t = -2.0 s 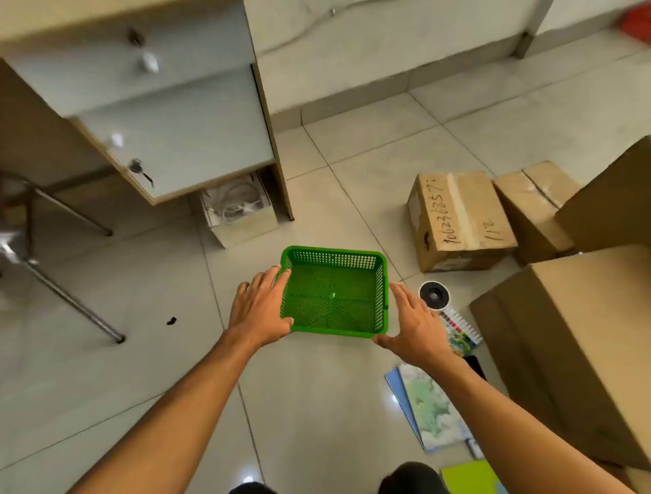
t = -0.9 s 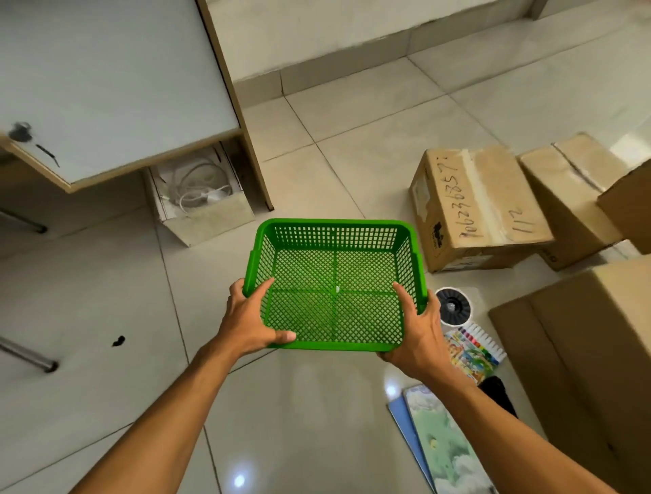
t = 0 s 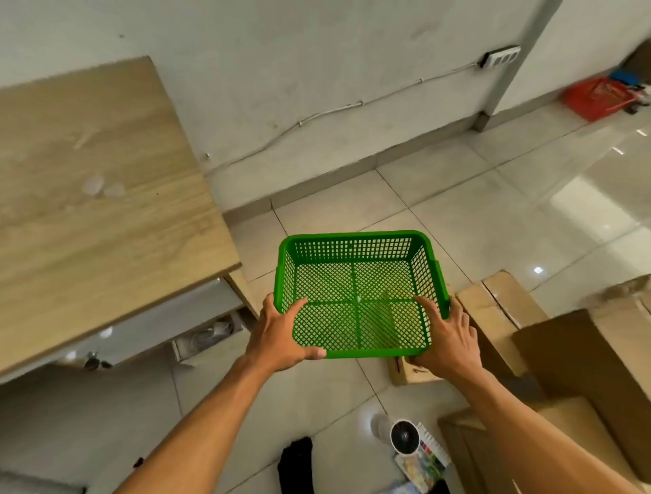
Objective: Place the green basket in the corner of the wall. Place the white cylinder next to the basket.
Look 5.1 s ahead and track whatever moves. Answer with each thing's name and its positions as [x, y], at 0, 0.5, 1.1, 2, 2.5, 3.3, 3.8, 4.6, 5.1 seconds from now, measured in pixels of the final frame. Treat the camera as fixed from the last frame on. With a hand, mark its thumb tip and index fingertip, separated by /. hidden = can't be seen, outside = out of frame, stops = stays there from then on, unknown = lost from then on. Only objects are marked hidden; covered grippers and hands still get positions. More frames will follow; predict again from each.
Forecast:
green plastic basket: [358, 295] [341, 253] [310, 235] [289, 225] stops
white cylinder with black top: [397, 434] [397, 434] [397, 434] [397, 434] [397, 434] [397, 434] [397, 434] [378, 380] [346, 314]
left hand: [327, 353]/[303, 296] [325, 283]/[304, 250] [301, 273]/[283, 249] [285, 251]/[286, 236] [303, 247]/[293, 230] [375, 349]/[385, 315] [385, 449]/[416, 415] [352, 364]/[363, 337] [322, 307]/[321, 285]
right hand: [402, 356]/[417, 292] [373, 288]/[381, 248] [338, 261]/[343, 237] [312, 252]/[315, 234] [318, 256]/[325, 236] [393, 358]/[421, 332] [386, 457]/[431, 426] [366, 390]/[391, 369] [341, 321]/[358, 300]

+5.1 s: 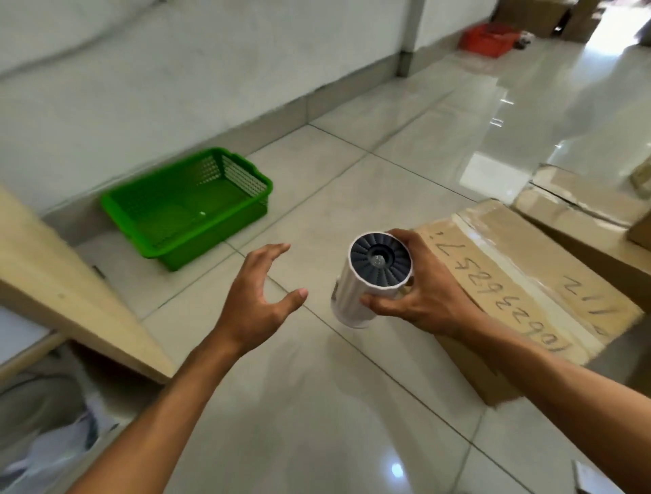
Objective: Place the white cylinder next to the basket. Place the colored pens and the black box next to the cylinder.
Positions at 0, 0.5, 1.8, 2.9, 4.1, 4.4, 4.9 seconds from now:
white cylinder with black top: [370, 277] [268, 246] [208, 254] stops
pack of colored pens: [595, 481] [595, 481] [595, 481] [595, 481] outside outside [463, 451]
left hand: [307, 291]/[289, 244] [221, 259]/[189, 235] [239, 261]/[216, 231] [643, 486]/[630, 421] outside/[565, 489] outside/[538, 469] [426, 423]/[441, 403]
right hand: [363, 301]/[384, 238] [250, 255]/[262, 210] [241, 261]/[250, 195] outside outside outside outside/[546, 458]

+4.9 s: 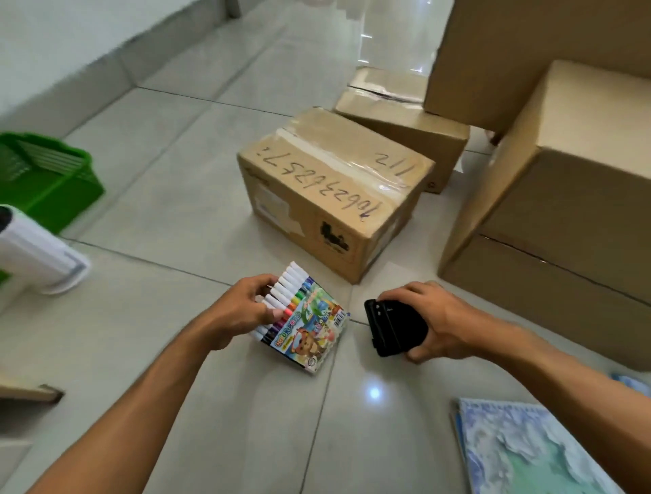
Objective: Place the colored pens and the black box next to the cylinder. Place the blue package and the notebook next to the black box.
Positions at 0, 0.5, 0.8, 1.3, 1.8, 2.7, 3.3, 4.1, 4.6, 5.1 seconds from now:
pack of colored pens: [303, 318] [126, 308] [93, 308] [71, 315] [53, 331] stops
small black box: [395, 327] [229, 259] [196, 243] [123, 256] [134, 253] stops
small blue package: [631, 384] [631, 384] [631, 384] [631, 384] [631, 384] [631, 384] [639, 410] [611, 408] [540, 361] [314, 245]
green and lilac cloud-pattern notebook: [534, 450] [534, 450] [534, 450] [534, 450] [534, 450] [534, 450] [547, 474] outside [436, 372] [211, 303]
left hand: [283, 314]/[292, 293] [100, 321]/[89, 301] [61, 321]/[26, 310] [64, 316]/[42, 302] [114, 264]/[92, 236] [494, 356]/[502, 327] [552, 445]/[536, 384] [532, 460]/[514, 418] [443, 353]/[435, 330] [216, 279]/[209, 256]
right hand: [408, 359]/[381, 298] [230, 296]/[212, 227] [189, 259]/[185, 215] [109, 272]/[121, 232] [149, 266]/[133, 203] [548, 402]/[562, 333] [617, 435]/[642, 404] [607, 444]/[638, 409] [555, 403]/[552, 353] [321, 279]/[311, 220]

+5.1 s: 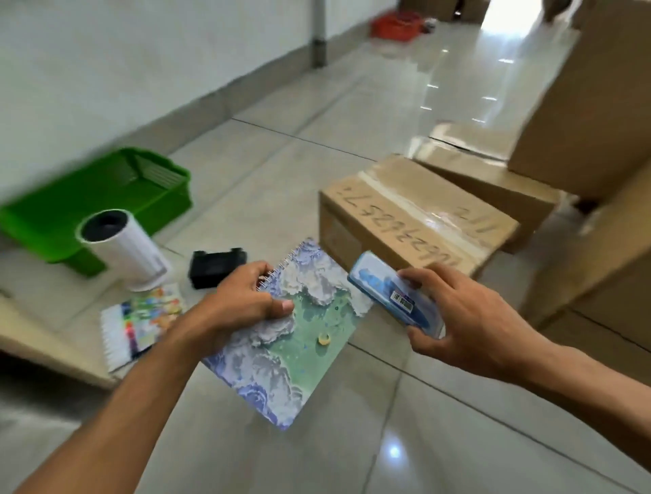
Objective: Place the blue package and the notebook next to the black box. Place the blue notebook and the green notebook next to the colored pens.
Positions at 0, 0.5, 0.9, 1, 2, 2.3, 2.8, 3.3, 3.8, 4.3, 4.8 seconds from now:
small blue package: [397, 294] [255, 236] [215, 226] [213, 223] stops
green and lilac cloud-pattern notebook: [290, 334] [180, 338] [205, 333] [205, 332] [207, 362] stops
left hand: [293, 310]/[288, 285] [168, 316]/[165, 311] [198, 293]/[199, 294] [192, 284]/[188, 282] [211, 245]/[193, 223] [275, 240]/[254, 195] [493, 300]/[480, 231] outside outside outside outside
right hand: [404, 332]/[396, 269] [262, 262]/[268, 228] [222, 242]/[232, 222] [221, 238]/[230, 218] [234, 240]/[242, 197] [284, 252]/[301, 184] [497, 330]/[532, 239] outside outside outside outside

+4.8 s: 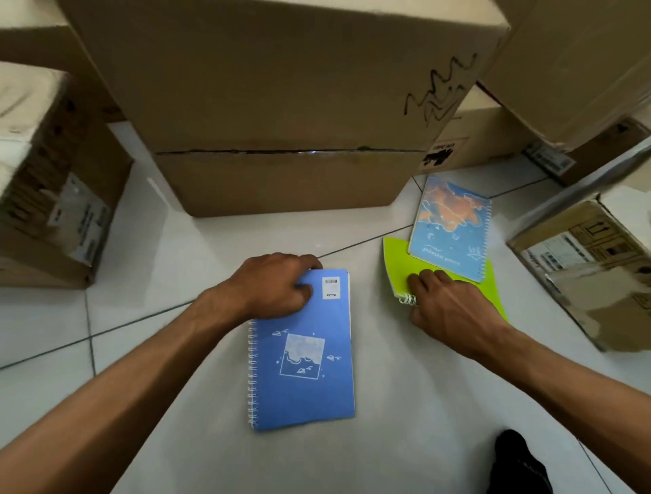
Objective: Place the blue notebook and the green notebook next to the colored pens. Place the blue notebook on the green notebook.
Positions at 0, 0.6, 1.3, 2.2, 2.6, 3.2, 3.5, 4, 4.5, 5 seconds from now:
plain blue spiral notebook: [302, 351] [105, 315] outside outside stops
lime green spiral notebook: [417, 271] [214, 218] hidden outside stops
light blue notebook with orange cloud: [452, 227] [452, 227] [452, 227] [452, 227] [452, 227] [452, 227] [452, 227] [452, 227] [439, 229] [414, 246]
left hand: [310, 281]/[321, 268] [127, 202]/[132, 164] unknown
right hand: [418, 308]/[423, 291] [255, 237]/[242, 213] unknown

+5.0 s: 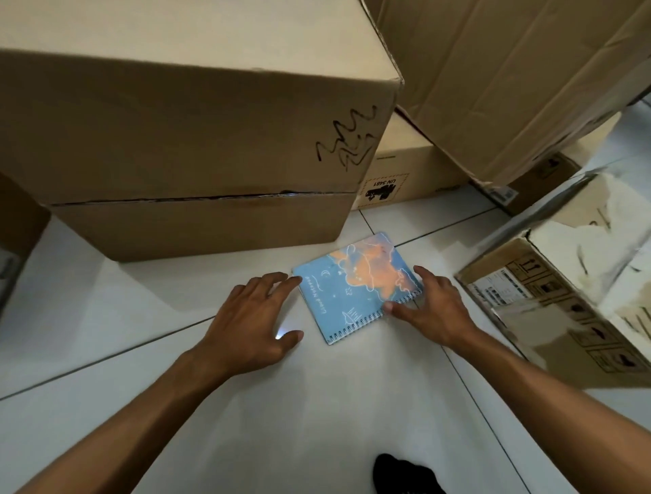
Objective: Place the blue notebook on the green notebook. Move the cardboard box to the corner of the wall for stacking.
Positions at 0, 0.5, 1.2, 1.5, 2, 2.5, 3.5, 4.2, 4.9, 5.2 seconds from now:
light blue notebook with orange cloud: [357, 286] [321, 290] [277, 269] [173, 285] outside outside outside outside hidden hidden
left hand: [304, 331]/[299, 271] [262, 320]/[256, 260] [193, 324]/[174, 257] [78, 329]/[39, 255] outside unknown
right hand: [384, 308]/[415, 266] [362, 312]/[374, 239] [321, 297]/[290, 273] [240, 280]/[200, 271] outside outside outside unknown

